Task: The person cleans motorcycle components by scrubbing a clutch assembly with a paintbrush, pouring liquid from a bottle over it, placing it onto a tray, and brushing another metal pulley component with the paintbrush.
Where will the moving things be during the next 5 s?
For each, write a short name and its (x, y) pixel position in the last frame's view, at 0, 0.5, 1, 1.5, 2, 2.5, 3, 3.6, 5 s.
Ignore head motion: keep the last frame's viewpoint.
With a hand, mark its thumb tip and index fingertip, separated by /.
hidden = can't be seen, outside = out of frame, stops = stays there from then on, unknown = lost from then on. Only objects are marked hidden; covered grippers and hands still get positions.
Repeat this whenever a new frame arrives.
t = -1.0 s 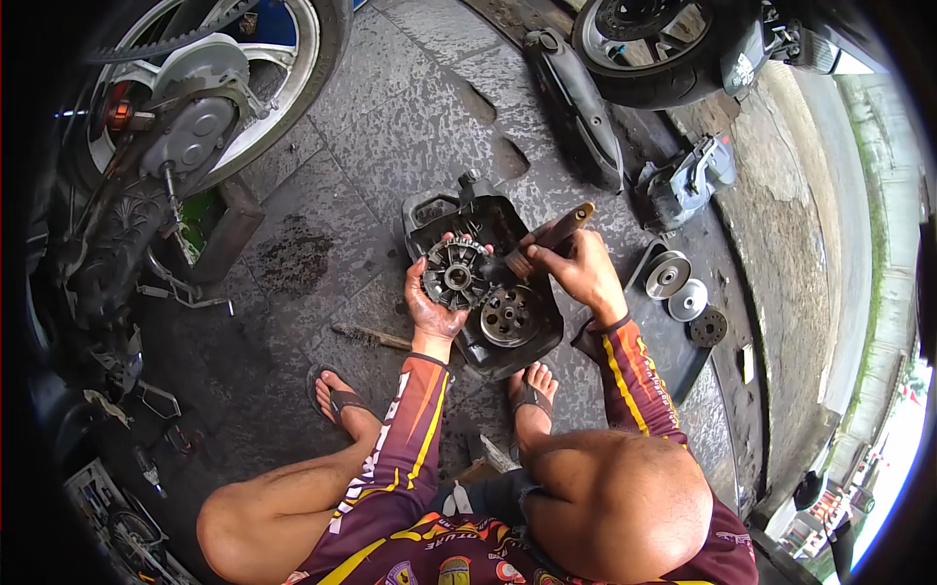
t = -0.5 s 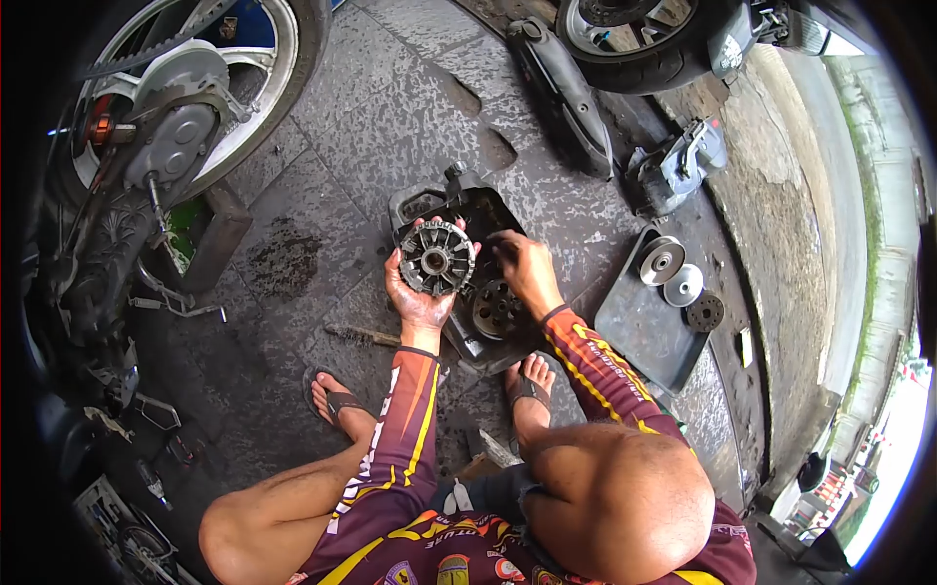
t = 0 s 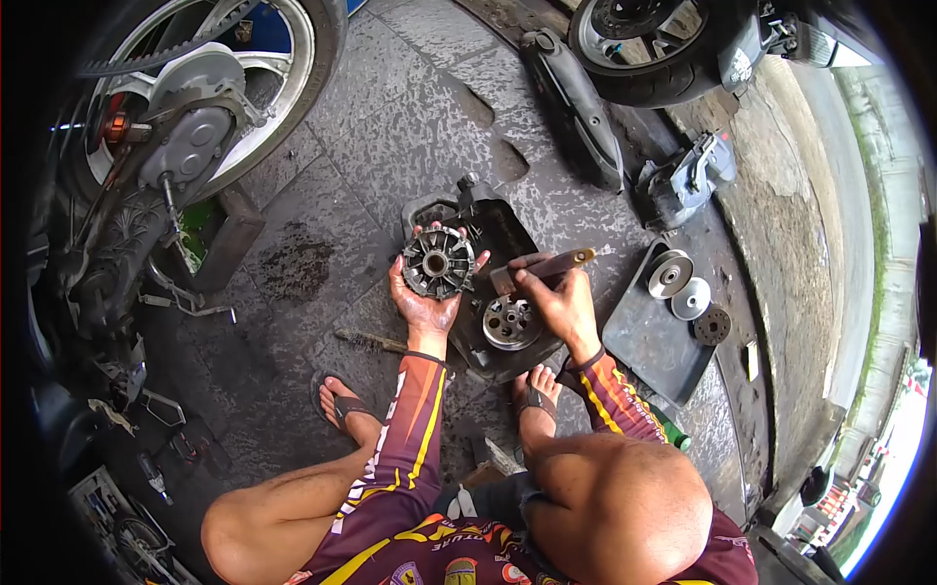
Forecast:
wooden-handled paintbrush: (542, 268) (532, 272) (521, 270) (508, 291) (511, 287) (521, 278) (509, 275) (504, 265) (508, 277)
left hand: (398, 258)/(419, 225) (404, 244)/(420, 224) (414, 238)/(434, 228) (412, 242)/(423, 227) (406, 251)/(421, 232) (399, 251)/(419, 232) (387, 251)/(415, 227) (411, 249)/(457, 238) (401, 257)/(442, 235)
right hand: (523, 269)/(517, 262) (520, 271)/(512, 264) (509, 270)/(502, 266) (499, 302)/(491, 287) (496, 295)/(490, 290) (501, 289)/(496, 285) (501, 267)/(499, 255) (488, 271)/(480, 260) (497, 282)/(494, 273)

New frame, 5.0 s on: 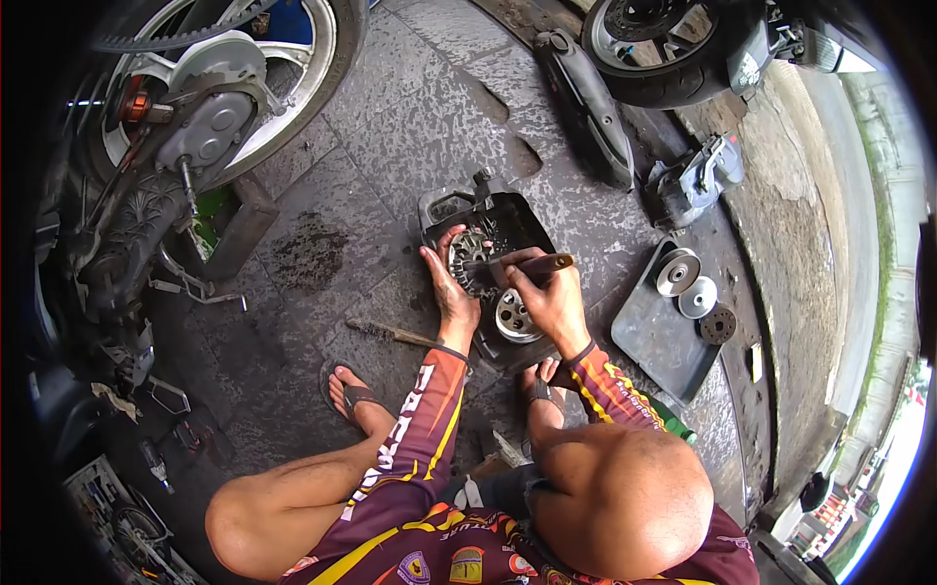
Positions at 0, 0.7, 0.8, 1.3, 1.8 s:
wooden-handled paintbrush: (524, 268) (554, 239) (542, 256) (561, 260) (530, 286)
left hand: (418, 247)/(459, 226) (448, 245)/(486, 234) (444, 246)/(485, 232) (435, 242)/(451, 222) (452, 241)/(487, 233)
right hand: (514, 271)/(511, 263) (546, 246)/(537, 233) (536, 264)/(525, 253) (543, 264)/(540, 254) (514, 293)/(509, 287)

